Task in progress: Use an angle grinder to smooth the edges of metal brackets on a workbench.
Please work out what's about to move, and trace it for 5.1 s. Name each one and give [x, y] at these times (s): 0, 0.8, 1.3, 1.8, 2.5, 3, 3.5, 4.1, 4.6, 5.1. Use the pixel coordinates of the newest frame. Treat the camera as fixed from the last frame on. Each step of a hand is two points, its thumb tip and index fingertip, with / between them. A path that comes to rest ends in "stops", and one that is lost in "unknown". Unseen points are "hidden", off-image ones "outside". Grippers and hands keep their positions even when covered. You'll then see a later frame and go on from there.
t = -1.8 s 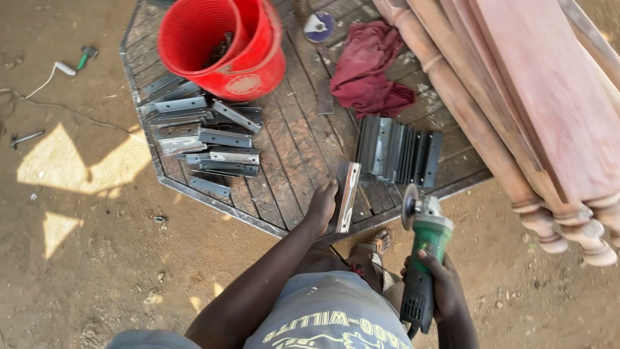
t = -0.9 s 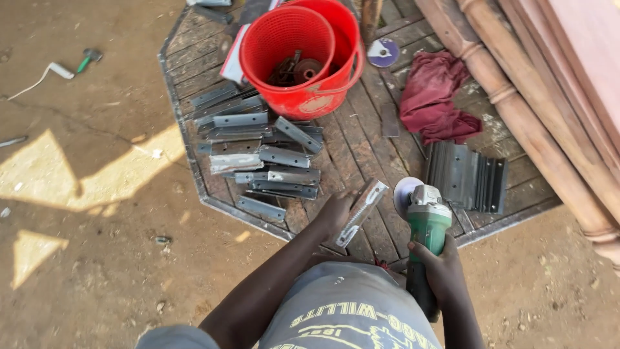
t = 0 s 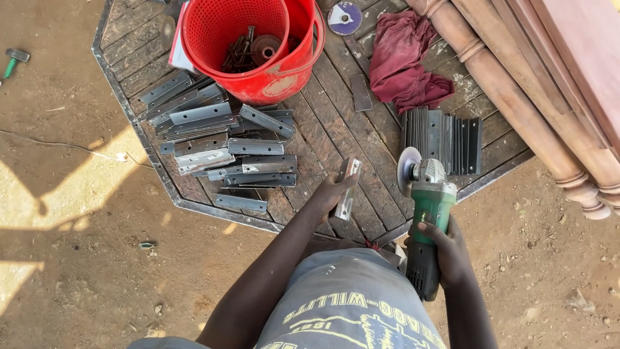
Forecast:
green angle grinder: [428, 215] [413, 221] [400, 214] [394, 208] [391, 204] [395, 212] [417, 217] [408, 213] [410, 218] [398, 216]
metal angle bracket with holes: [347, 188] [356, 200] [352, 204] [351, 204] [353, 206] [354, 203] [354, 204] [355, 196] [356, 201] [356, 201]
left hand: [357, 176]/[352, 179] [344, 184]/[353, 211] [342, 184]/[351, 212] [343, 188]/[352, 214] [341, 189]/[352, 215] [343, 186]/[351, 211] [343, 187]/[349, 208] [358, 204]/[355, 201] [353, 217]/[347, 221] [355, 218]/[351, 229]
right hand: [421, 227]/[425, 215] [416, 217]/[398, 223] [403, 208]/[389, 221] [394, 202]/[386, 216] [387, 201]/[385, 212] [389, 210]/[385, 221] [418, 217]/[409, 225] [398, 211]/[403, 212] [394, 217]/[405, 219] [380, 216]/[394, 216]

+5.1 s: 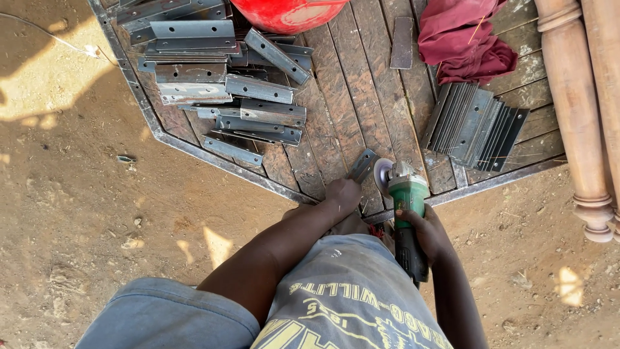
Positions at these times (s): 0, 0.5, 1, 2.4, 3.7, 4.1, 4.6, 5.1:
green angle grinder: [408, 213] [417, 205] [421, 183] [418, 150] [420, 191] [413, 178] [409, 169] [412, 176]
metal angle bracket with holes: [358, 171] [367, 152] [375, 145] [375, 142] [363, 153] stops
left hand: [354, 189]/[346, 199] [361, 171]/[360, 172] [366, 155]/[343, 145] [366, 153]/[343, 138] [348, 170]/[348, 161] [345, 169]/[346, 158] stops
right hand: [389, 211]/[402, 210] [396, 205]/[410, 205] [397, 184]/[411, 184] [396, 150]/[422, 152] [402, 201]/[428, 190] [397, 192]/[422, 181] [394, 183]/[418, 166] [399, 191]/[423, 177]

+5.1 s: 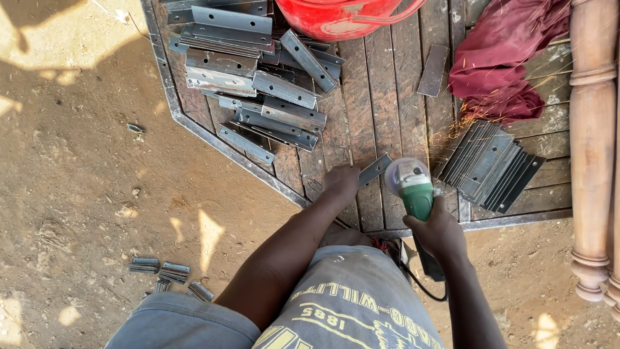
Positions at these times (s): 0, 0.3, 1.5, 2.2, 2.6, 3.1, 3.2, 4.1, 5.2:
green angle grinder: [418, 206] [432, 228] [434, 226] [407, 209] [400, 206] [396, 205] [398, 205] [425, 213] [395, 193]
metal angle bracket with holes: [371, 172] [369, 173] [369, 145] [375, 137] [377, 137] [377, 135] [377, 135] [380, 159] [364, 171]
left hand: [353, 181]/[357, 175] [352, 181]/[353, 176] [371, 143]/[363, 150] [373, 127]/[368, 131] [376, 129]/[370, 130] [377, 130]/[372, 135] [378, 128]/[373, 138] [379, 170]/[370, 159] [353, 183]/[351, 172]
right hand: [402, 219]/[427, 208] [411, 235]/[437, 231] [413, 234]/[442, 230] [394, 221]/[420, 207] [390, 220]/[413, 203] [386, 219]/[409, 201] [386, 218]/[411, 201] [406, 220]/[436, 212] [382, 205]/[408, 191]

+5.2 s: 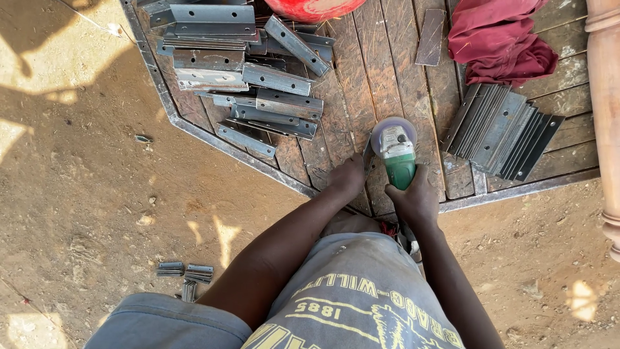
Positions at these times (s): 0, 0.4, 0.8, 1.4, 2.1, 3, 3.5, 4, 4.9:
green angle grinder: [400, 174] [400, 174] [419, 185] [431, 202] [418, 194] [407, 193] [428, 202] [449, 224] [424, 196]
metal angle bracket with holes: [368, 155] [368, 154] [367, 158] [353, 143] [372, 127] [372, 125] [373, 125] [382, 130] [363, 136]
left hand: [358, 169]/[354, 158] [357, 170]/[354, 158] [357, 171]/[354, 159] [327, 136]/[322, 136] [366, 116]/[357, 114] [370, 119]/[363, 116] [367, 125]/[356, 113] [374, 128]/[377, 129] [356, 153]/[350, 140]
right hand: [388, 188]/[413, 171] [389, 189]/[413, 172] [403, 199]/[434, 184] [410, 212]/[443, 198] [404, 207]/[431, 191] [396, 209]/[419, 190] [412, 216]/[441, 200] [427, 231]/[460, 222] [401, 195]/[413, 191]

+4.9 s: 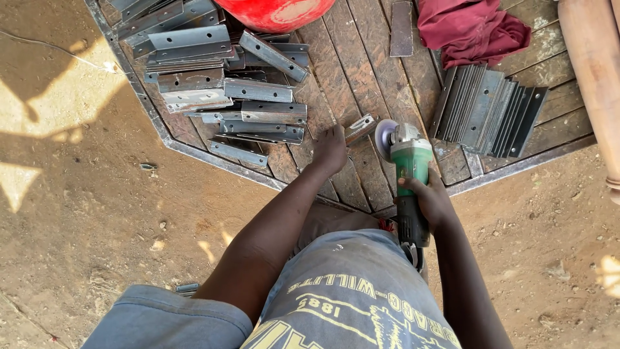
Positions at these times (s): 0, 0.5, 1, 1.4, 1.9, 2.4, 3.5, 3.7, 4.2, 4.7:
green angle grinder: [412, 180] [424, 185] [428, 193] [412, 192] [385, 167] [383, 162] [410, 186] [415, 186] [402, 186] [406, 191]
metal angle bracket with holes: [353, 132] [355, 131] [356, 140] [351, 144] [350, 144] [352, 147] [357, 143] [354, 144] [361, 152] [360, 155]
left hand: [347, 150]/[340, 137] [351, 151]/[346, 138] [346, 158]/[347, 150] [347, 168]/[344, 162] [348, 168]/[345, 166] [348, 168]/[347, 164] [350, 165]/[349, 164] [352, 170]/[347, 160] [345, 169]/[345, 166] [345, 169]/[342, 162]
right hand: [388, 182]/[402, 177] [395, 193]/[414, 186] [407, 194]/[424, 192] [385, 197]/[405, 194] [364, 175]/[386, 170] [360, 170]/[384, 165] [409, 186]/[399, 191] [415, 184]/[401, 194] [379, 189]/[398, 186] [386, 194]/[408, 189]

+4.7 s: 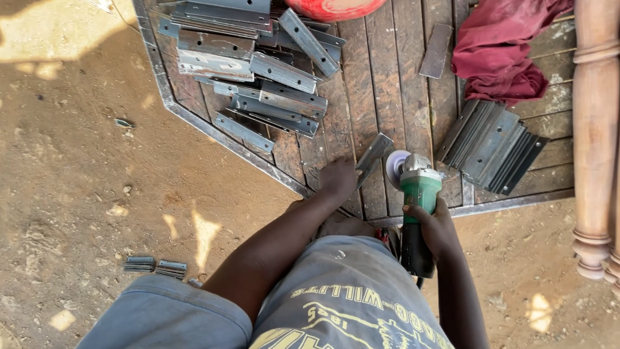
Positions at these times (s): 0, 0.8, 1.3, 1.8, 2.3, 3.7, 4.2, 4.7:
green angle grinder: [418, 206] [403, 182] [402, 177] [405, 181] [414, 205] [405, 186] [430, 226] [418, 221]
left hand: [353, 170]/[350, 163] [352, 179]/[349, 180] [352, 178]/[350, 179] [351, 180]/[349, 178] [351, 179]/[349, 177] [353, 178]/[352, 181] [346, 174]/[343, 172] [345, 171]/[342, 173]
right hand: [400, 205]/[419, 204] [386, 181]/[407, 182] [376, 174]/[398, 176] [385, 179]/[401, 182] [400, 202]/[407, 201] [383, 189]/[405, 188] [407, 225]/[428, 227] [396, 219]/[417, 218]

